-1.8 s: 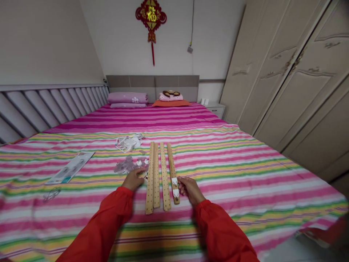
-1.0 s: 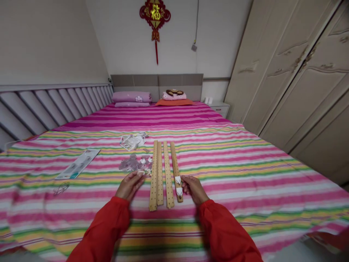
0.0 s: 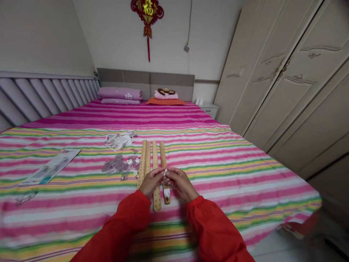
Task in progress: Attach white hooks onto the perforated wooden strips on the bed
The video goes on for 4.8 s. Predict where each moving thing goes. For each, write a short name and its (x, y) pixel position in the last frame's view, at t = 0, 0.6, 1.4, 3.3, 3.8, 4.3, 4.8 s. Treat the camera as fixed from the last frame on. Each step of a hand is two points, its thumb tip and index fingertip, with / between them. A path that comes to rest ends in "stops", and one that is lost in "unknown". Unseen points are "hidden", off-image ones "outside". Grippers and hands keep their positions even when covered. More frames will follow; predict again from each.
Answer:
white adhesive hook: (136, 173) (136, 173) (136, 173) (136, 173) (136, 173) (131, 172) (145, 167)
left hand: (167, 172)/(167, 168) (167, 168)/(165, 166) (163, 168)/(166, 168) (161, 178)/(166, 170) (134, 176)/(138, 165) (131, 173)/(134, 166) unknown
right hand: (166, 173)/(166, 170) (167, 164)/(168, 168) (165, 166)/(170, 169) unknown

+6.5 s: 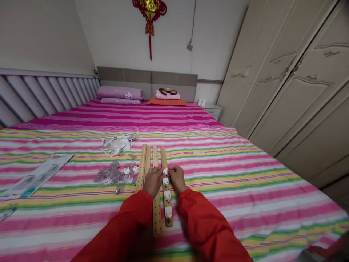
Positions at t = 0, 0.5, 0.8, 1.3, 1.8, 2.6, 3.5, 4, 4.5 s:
perforated wooden strip with hooks: (166, 180) (166, 180) (166, 180) (166, 180) (166, 180) (166, 182) (169, 202) stops
white adhesive hook: (165, 172) (165, 172) (165, 171) (166, 172) (165, 172) (166, 172) (169, 188) stops
left hand: (162, 175)/(166, 169) (163, 173)/(166, 170) (163, 172)/(166, 170) (164, 174)/(165, 173) (165, 173)/(167, 170) (158, 177)/(168, 169) (149, 183)/(156, 177) (136, 171)/(140, 170) (129, 164)/(131, 162)
right hand: (168, 169)/(169, 169) (167, 173)/(166, 169) (166, 172)/(165, 168) (167, 174)/(167, 169) (166, 173)/(166, 169) (168, 171)/(166, 168) (174, 186)/(170, 191) stops

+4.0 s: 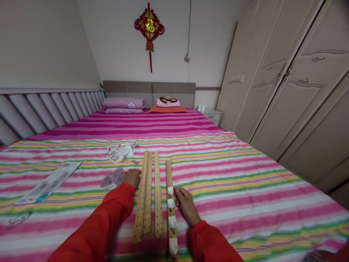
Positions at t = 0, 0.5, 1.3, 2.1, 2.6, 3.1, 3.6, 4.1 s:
white adhesive hook: (139, 174) (139, 174) (134, 172) (171, 182) (170, 180) (169, 178) (170, 176) (170, 180)
left hand: (139, 175)/(142, 175) (133, 169)/(134, 168) (139, 170)/(138, 171) (171, 185)/(172, 180) (173, 182)/(173, 181) (172, 179)/(172, 179) (172, 174)/(170, 174) (169, 177)/(168, 176)
right hand: (176, 187)/(173, 193) (176, 188)/(173, 193) (177, 188)/(173, 190) (176, 184)/(176, 183) (172, 182)/(173, 180) (171, 180)/(173, 179) (171, 174)/(173, 176) (170, 176)/(173, 178)

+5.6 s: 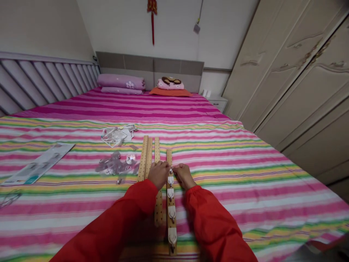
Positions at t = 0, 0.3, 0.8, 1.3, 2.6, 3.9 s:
white adhesive hook: (129, 159) (129, 159) (128, 159) (125, 154) (169, 165) (171, 154)
left hand: (170, 170)/(171, 171) (165, 171)/(169, 168) (130, 161)/(130, 161) (130, 153)/(128, 148) (174, 161)/(169, 162) (175, 157)/(170, 154)
right hand: (171, 167)/(176, 170) (172, 165)/(177, 171) (175, 162)/(177, 171) (176, 163)/(177, 171) (170, 165)/(170, 161) (173, 154)/(175, 157)

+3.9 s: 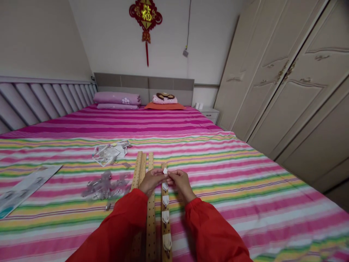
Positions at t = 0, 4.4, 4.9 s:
clear adhesive hook: hidden (108, 213) (127, 209)
left hand: (169, 174)/(165, 170) (103, 216)/(102, 217) (121, 210)/(120, 205)

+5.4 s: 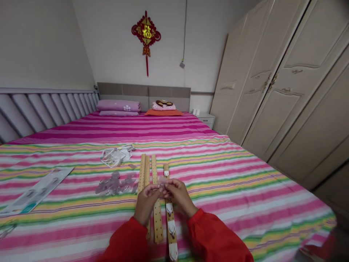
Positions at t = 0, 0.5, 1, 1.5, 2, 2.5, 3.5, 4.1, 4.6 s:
clear adhesive hook: (162, 184) (171, 168) (166, 165) stops
left hand: (163, 188)/(161, 187) (165, 171)/(164, 170) (161, 168)/(166, 165) (164, 169)/(167, 165) (165, 168)/(166, 167) (166, 168)/(167, 168) (126, 192)/(130, 192) (120, 207)/(119, 220) (120, 208)/(117, 221)
right hand: (164, 183)/(164, 184) (174, 167)/(174, 167) (169, 165)/(170, 165) (169, 165)/(169, 165) (166, 168)/(166, 165) (164, 169)/(164, 167) (180, 190)/(181, 197) (181, 203)/(181, 208) (182, 204)/(182, 208)

